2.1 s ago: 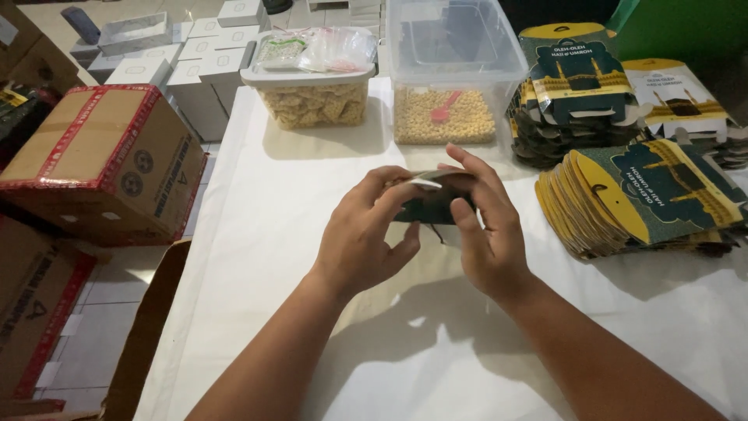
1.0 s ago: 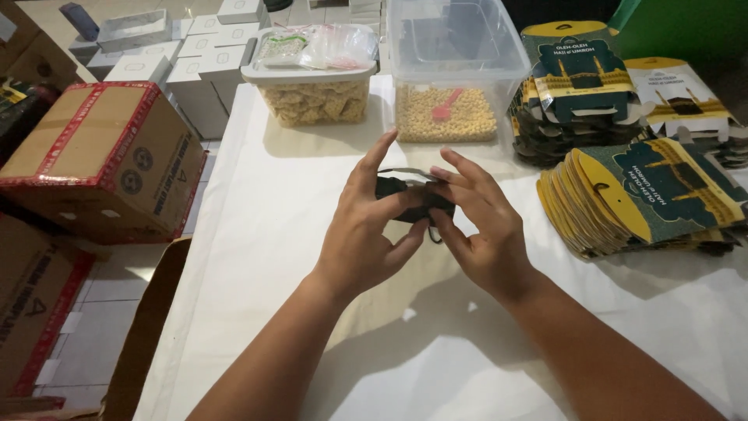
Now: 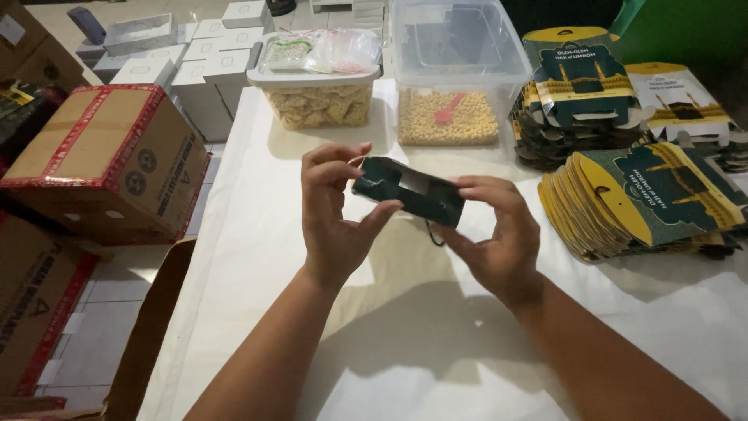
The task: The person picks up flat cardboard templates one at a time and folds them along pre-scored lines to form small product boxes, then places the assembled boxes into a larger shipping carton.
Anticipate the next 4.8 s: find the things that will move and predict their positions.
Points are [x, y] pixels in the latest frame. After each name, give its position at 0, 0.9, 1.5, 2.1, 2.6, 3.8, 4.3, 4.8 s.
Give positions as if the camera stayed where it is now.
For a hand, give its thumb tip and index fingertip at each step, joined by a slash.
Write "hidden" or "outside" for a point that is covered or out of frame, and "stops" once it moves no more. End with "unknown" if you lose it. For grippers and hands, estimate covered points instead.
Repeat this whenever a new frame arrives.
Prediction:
green and yellow cardboard gift box: [408, 193] [436, 224] [437, 223] [432, 214] [433, 212] [439, 220] [442, 220] [450, 225]
left hand: [401, 201]/[358, 174] [450, 283]/[435, 189] [446, 281]/[417, 215] [450, 278]/[421, 186] [446, 260]/[420, 185] [443, 260]/[407, 195] [444, 261]/[416, 213] [457, 281]/[428, 208]
right hand: [429, 221]/[463, 184] [469, 269]/[457, 199] [447, 228]/[457, 202] [440, 247]/[462, 175] [460, 219]/[452, 184] [448, 246]/[477, 178] [436, 257]/[470, 215] [441, 271]/[485, 208]

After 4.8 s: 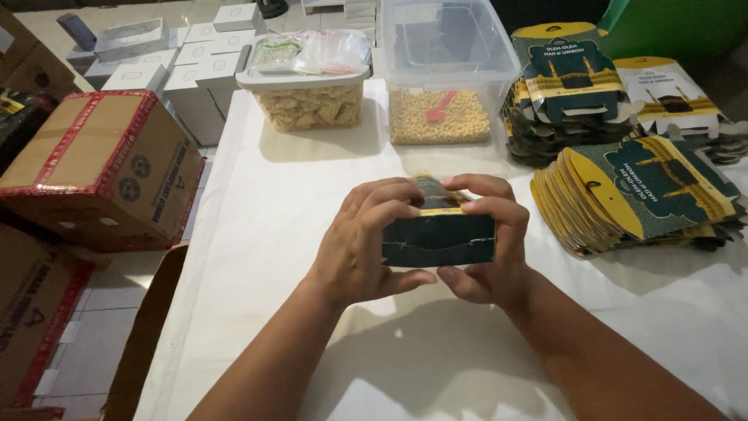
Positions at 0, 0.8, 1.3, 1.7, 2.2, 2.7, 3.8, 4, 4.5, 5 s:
green and yellow cardboard gift box: [437, 225] [436, 223] [432, 215] [404, 145] [408, 204] [397, 199] [402, 211] stops
left hand: [446, 280]/[414, 208] [438, 277]/[409, 218] [412, 225]/[400, 185] [351, 161]/[353, 161] [418, 227]/[369, 147] [428, 238]/[345, 138] [427, 261]/[370, 145] [367, 204]/[365, 144] [359, 190]/[359, 164] [391, 198]/[366, 214]
right hand: [430, 271]/[471, 206] [434, 277]/[467, 215] [437, 261]/[475, 188] [443, 195]/[471, 148] [449, 196]/[458, 153] [448, 205]/[458, 150] [451, 211]/[445, 203] [441, 200]/[435, 195] [429, 211]/[459, 159] [395, 233]/[405, 178]

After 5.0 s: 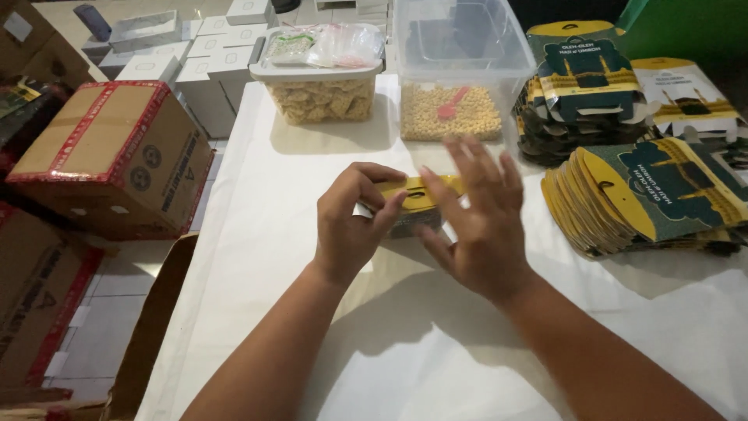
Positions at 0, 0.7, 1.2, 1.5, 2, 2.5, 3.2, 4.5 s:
green and yellow cardboard gift box: [415, 203] [416, 201] [400, 172] [392, 175] [161, 232] [160, 374] hidden hidden
green and yellow cardboard gift box: [664, 187] [664, 187] [664, 187] [664, 187] hidden hidden [693, 193] [395, 182]
left hand: [408, 192]/[382, 208] [400, 193]/[384, 201] [392, 189]/[351, 131] [392, 210]/[344, 145] [142, 264]/[114, 243] [109, 339]/[98, 323] [425, 238]/[425, 196] [380, 173]/[377, 175]
right hand: [410, 227]/[422, 173] [464, 195]/[456, 169] [427, 217]/[440, 147] [416, 235]/[431, 159] [420, 257]/[411, 187] [418, 260]/[406, 213] [592, 189]/[605, 164] [448, 174]/[438, 144]

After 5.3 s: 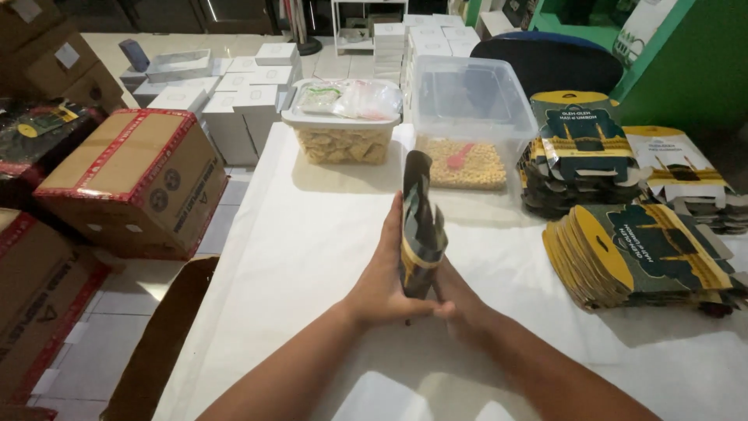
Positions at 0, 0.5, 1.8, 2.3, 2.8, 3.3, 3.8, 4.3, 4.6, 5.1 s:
green and yellow cardboard gift box: [421, 228] [433, 234] [435, 243] [443, 240] [441, 237] [420, 239] [455, 240] [442, 240] [434, 236] [430, 228]
left hand: [448, 312]/[396, 190] [433, 296]/[390, 202] [451, 309]/[457, 270] [443, 292]/[430, 258] [444, 286]/[440, 276] [388, 267]/[361, 194] [443, 282]/[432, 235] [439, 302]/[438, 267] [437, 283]/[432, 271] [439, 283]/[418, 258]
right hand: [441, 295]/[420, 208] [452, 268]/[458, 239] [446, 293]/[473, 265] [453, 281]/[488, 275] [440, 276]/[459, 271] [437, 281]/[471, 257] [473, 239]/[473, 231] [458, 281]/[465, 266] [444, 286]/[444, 272] [435, 294]/[427, 261]

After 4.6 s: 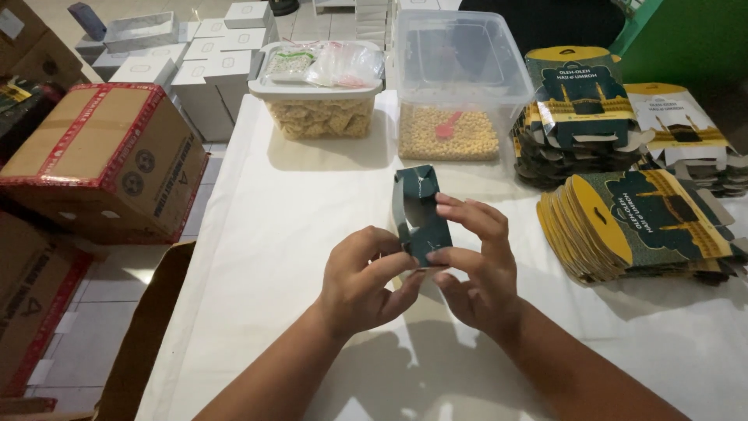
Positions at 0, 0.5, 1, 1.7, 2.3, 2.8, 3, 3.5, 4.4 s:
green and yellow cardboard gift box: [421, 222] [416, 214] [425, 225] [430, 221] [427, 223] [405, 224] [406, 224] [406, 221] [395, 222]
left hand: [426, 271]/[419, 260] [428, 271]/[404, 246] [400, 242]/[389, 220] [420, 254]/[421, 223] [416, 242]/[412, 225] [405, 248]/[417, 223] [410, 248]/[419, 228] [413, 251]/[420, 228] [410, 235]/[404, 220]
right hand: [433, 277]/[433, 260] [424, 285]/[413, 249] [466, 280]/[485, 218] [427, 230]/[437, 232] [442, 229]/[436, 234] [431, 245]/[419, 217] [426, 238]/[426, 224] [425, 237]/[436, 234] [415, 248]/[418, 223]

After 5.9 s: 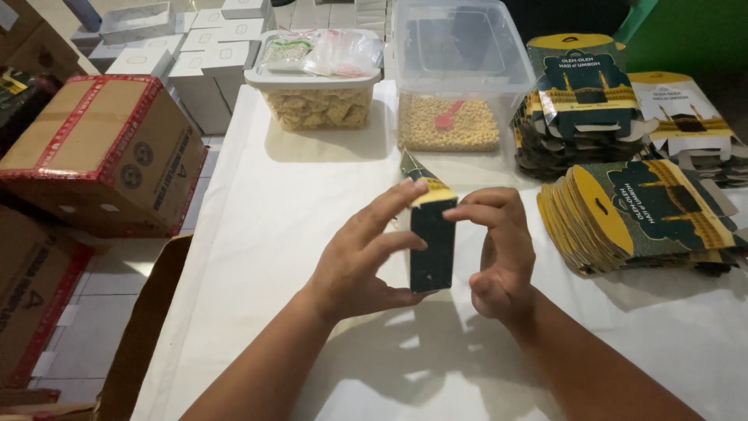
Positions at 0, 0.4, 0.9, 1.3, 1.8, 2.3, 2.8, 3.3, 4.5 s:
green and yellow cardboard gift box: [430, 232] [403, 210] [425, 222] [422, 218] [425, 220] [419, 234] [426, 229] [411, 164] [371, 208]
left hand: [437, 284]/[427, 245] [426, 253]/[399, 219] [436, 269]/[414, 232] [440, 274]/[422, 219] [406, 247]/[379, 174] [428, 273]/[394, 221] [424, 265]/[403, 205] [355, 191]/[323, 159] [404, 242]/[326, 147]
right hand: [475, 290]/[449, 220] [438, 260]/[431, 252] [435, 231]/[452, 182] [426, 261]/[457, 176] [426, 244]/[462, 183] [423, 289]/[450, 197] [428, 256]/[459, 206] [434, 213]/[484, 154] [414, 239]/[429, 184]

